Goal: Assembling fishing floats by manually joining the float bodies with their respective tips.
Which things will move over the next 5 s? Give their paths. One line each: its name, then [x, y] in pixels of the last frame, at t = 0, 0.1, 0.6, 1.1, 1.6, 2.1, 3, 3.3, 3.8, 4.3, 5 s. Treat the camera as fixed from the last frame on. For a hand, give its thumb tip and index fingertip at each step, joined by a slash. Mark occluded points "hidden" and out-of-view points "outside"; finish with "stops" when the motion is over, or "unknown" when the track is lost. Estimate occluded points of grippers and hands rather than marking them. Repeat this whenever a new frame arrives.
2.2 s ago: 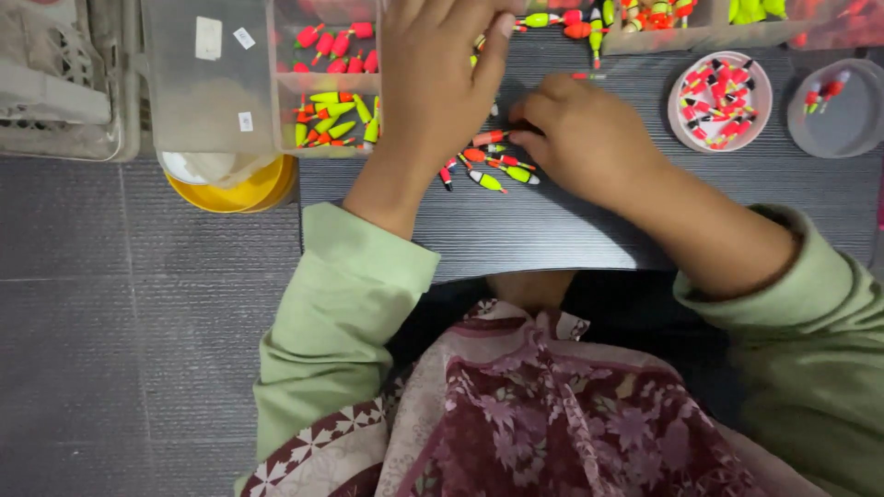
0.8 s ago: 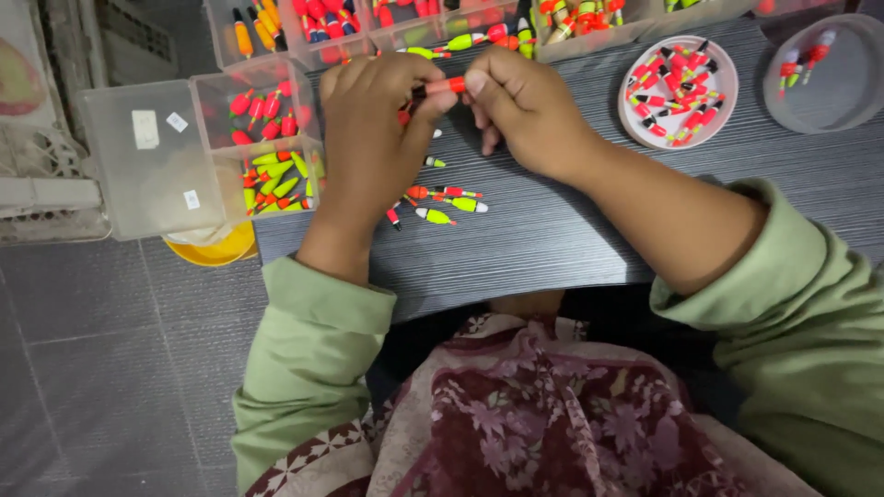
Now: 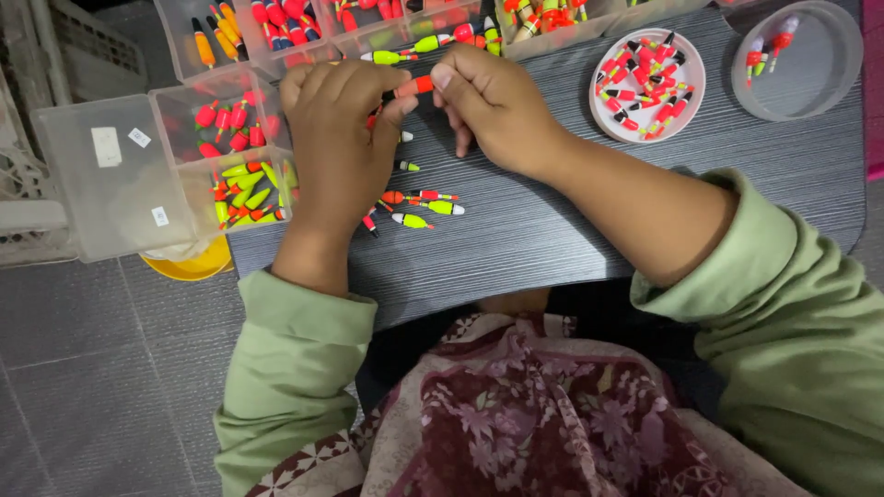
orange and tan float: [417, 86] [417, 82] [420, 80] [428, 85] [426, 89] [450, 23] hidden hidden hidden hidden hidden
orange and tan float: hidden hidden hidden hidden hidden hidden [388, 127] [397, 105] [404, 88] [402, 82] [405, 80]
left hand: [411, 100]/[406, 82] [411, 94]/[403, 74] [410, 96]/[400, 69] [394, 96]/[394, 90] [406, 100]/[391, 64] [355, 99]/[331, 52] [368, 120]/[363, 108] [389, 109]/[366, 99] [395, 104]/[380, 78] [397, 99]/[383, 74] [381, 91]/[376, 86]
right hand: [442, 75]/[442, 101] [444, 75]/[442, 97] [450, 71]/[449, 87] [458, 68]/[461, 94] [455, 67]/[458, 95] [477, 28]/[462, 52] [415, 128]/[402, 109] [433, 99]/[430, 104] [439, 78]/[437, 96] [436, 70]/[433, 90] [437, 64]/[436, 86]

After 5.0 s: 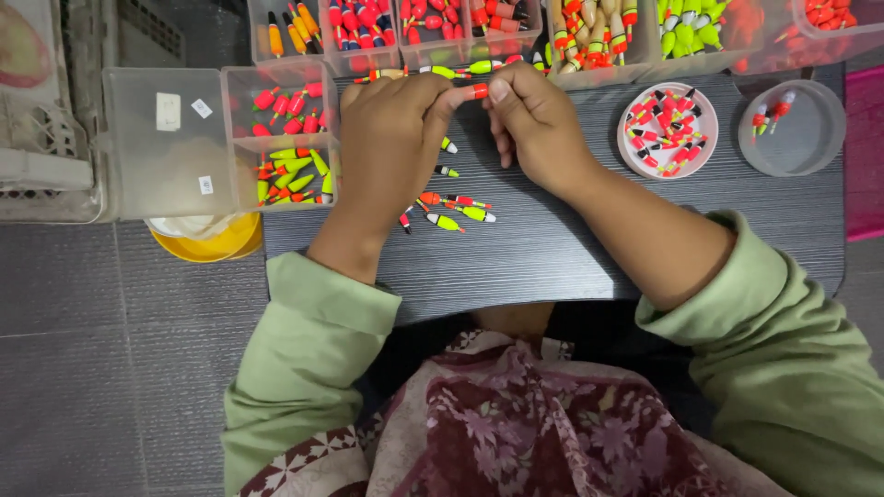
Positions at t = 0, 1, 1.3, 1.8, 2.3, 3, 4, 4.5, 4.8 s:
orange and tan float: [474, 92] [478, 95] [482, 94] [512, 58] hidden hidden hidden hidden hidden
tiny yellow, black and white float: [447, 171] [447, 171] [447, 171] [447, 171] [447, 171] [447, 162] [464, 142] [796, 98] [797, 122]
slim red float with black tip: [464, 200] [464, 200] [464, 200] [464, 200] [464, 200] [464, 200] [464, 200] [472, 179] [476, 168]
left hand: [461, 97]/[454, 93] [453, 96]/[462, 87] [456, 92]/[461, 83] [428, 109]/[433, 91] [428, 128]/[432, 122] [426, 120]/[426, 99] [450, 225]/[456, 198] [465, 188]/[463, 172] [459, 173]/[463, 159]
right hand: [499, 84]/[492, 104] [503, 84]/[498, 109] [510, 76]/[506, 115] [541, 32]/[491, 51] [468, 171]/[472, 150] [458, 168]/[462, 156] [464, 149]/[471, 137] [806, 103]/[818, 104] [716, 142]/[721, 118]

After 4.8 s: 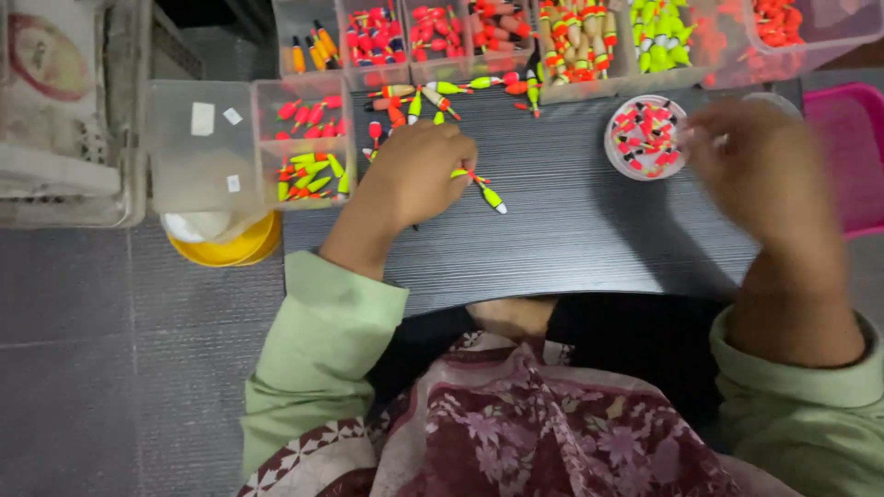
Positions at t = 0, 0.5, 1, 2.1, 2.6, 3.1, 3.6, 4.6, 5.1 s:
tiny yellow, black and white float: [756, 127] [760, 164] stops
yellow float with white cap: [493, 199] [487, 153] [490, 136] [485, 125] [484, 119] [482, 122] [484, 123] hidden hidden
yellow float with white cap: hidden hidden hidden hidden hidden hidden hidden [450, 130] [480, 136]
slim red float with black tip: [472, 175] hidden hidden [464, 148] [464, 148] [464, 148] [464, 148] [464, 148] hidden
left hand: [457, 181]/[460, 168] [464, 138]/[465, 109] [479, 126]/[471, 128] [470, 114]/[459, 128] [468, 108]/[456, 123] [469, 110]/[454, 126] [474, 112]/[459, 133] [450, 137]/[443, 124] [483, 146]/[477, 124]
right hand: [687, 148]/[690, 127] [488, 167]/[499, 148] [501, 128]/[500, 144] [499, 128]/[495, 132] [490, 134]/[493, 112] [490, 134]/[492, 115] [494, 128]/[493, 122] [655, 23]/outside [500, 140]/[500, 128]

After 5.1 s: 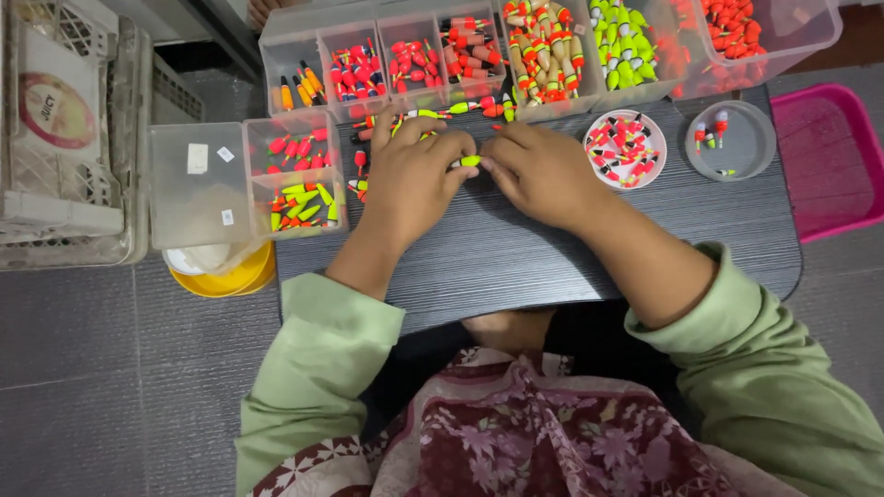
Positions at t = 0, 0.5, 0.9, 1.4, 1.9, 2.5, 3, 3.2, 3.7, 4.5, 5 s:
yellow float with white cap: [470, 162] [476, 153] [477, 151] [478, 146] [481, 144] [481, 145] [482, 140] [482, 144] [487, 149] hidden hidden
left hand: [474, 171]/[466, 151] [479, 163]/[469, 143] [476, 157]/[469, 139] [475, 154]/[471, 133] [473, 148]/[466, 138] [472, 146]/[469, 141] [470, 143]/[467, 135] [471, 146]/[469, 135] [473, 142]/[475, 129] [456, 164]/[445, 151] [480, 175]/[471, 160]
right hand: [489, 165]/[488, 154] [499, 147]/[494, 162] [500, 141]/[500, 166] [505, 138]/[494, 152] [505, 138]/[496, 150] [501, 141]/[491, 147] [504, 137]/[494, 144] [504, 143]/[493, 156] [508, 145]/[499, 162] [601, 69]/[589, 62] [495, 165]/[492, 161]

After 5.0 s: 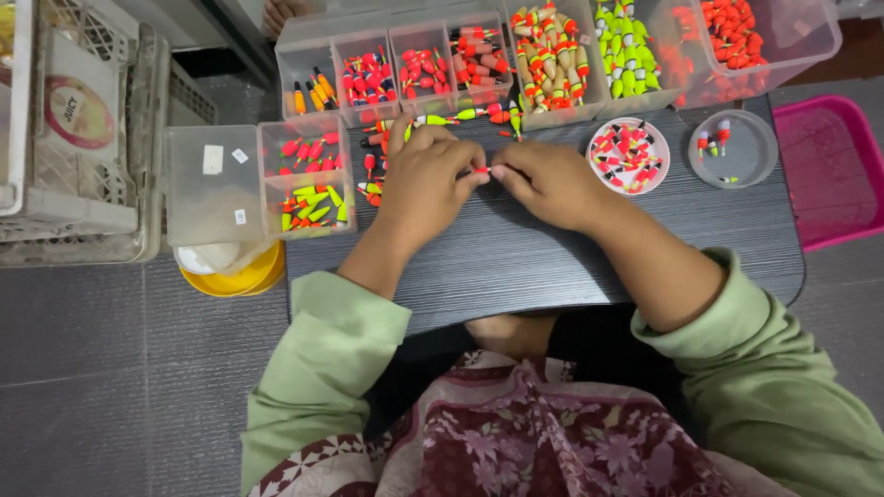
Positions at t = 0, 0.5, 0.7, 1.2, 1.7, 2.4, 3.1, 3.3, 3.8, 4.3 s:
slim red float with black tip: [482, 171] [485, 162] [490, 160] [489, 159] [491, 156] [490, 155] [491, 158] [548, 129] hidden hidden
plump red float with navy cap: hidden hidden hidden hidden hidden hidden hidden [409, 248] [409, 248] [411, 227]
left hand: [484, 179]/[476, 165] [488, 165]/[477, 156] [485, 160]/[477, 156] [488, 162]/[479, 155] [485, 158]/[479, 151] [487, 159]/[481, 149] [489, 160]/[480, 152] [481, 157]/[480, 125] [415, 249]/[414, 239] [446, 265]/[423, 229]
right hand: [499, 171]/[496, 167] [504, 162]/[501, 175] [504, 160]/[503, 172] [506, 158]/[502, 172] [508, 155]/[504, 170] [509, 156]/[504, 170] [508, 158]/[505, 168] [573, 139]/[569, 134] [561, 182]/[557, 157] [427, 201]/[437, 190]

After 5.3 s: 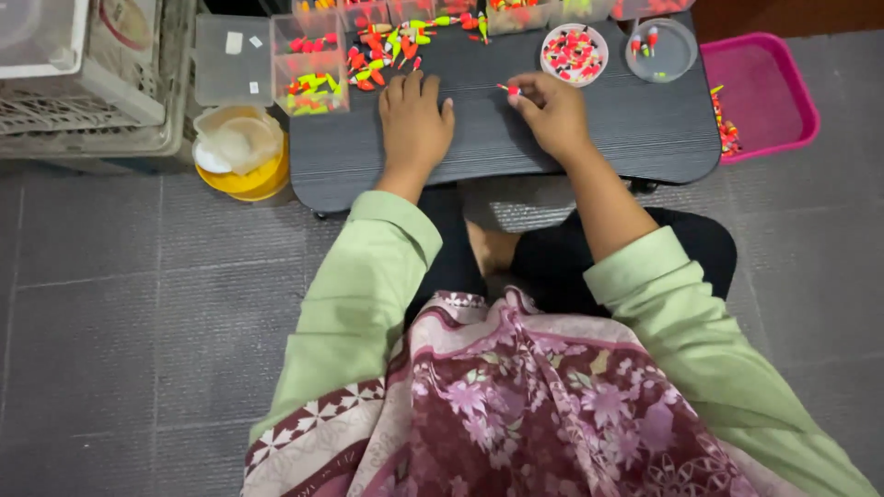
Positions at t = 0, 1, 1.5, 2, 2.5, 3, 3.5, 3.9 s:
plump red float with navy cap: [512, 91] [456, 5] [454, 5] [450, 11] [445, 7] stops
left hand: [447, 104]/[433, 82] [470, 76]/[471, 84] [453, 90]/[460, 94] [456, 89]/[460, 97] [456, 84]/[459, 95] stops
right hand: [515, 102]/[513, 85] [485, 73]/[483, 82] [469, 95]/[471, 88] [469, 95]/[472, 92] [468, 97]/[471, 89] [470, 102]/[470, 83] [471, 95]/[471, 89] [475, 94]/[473, 87]

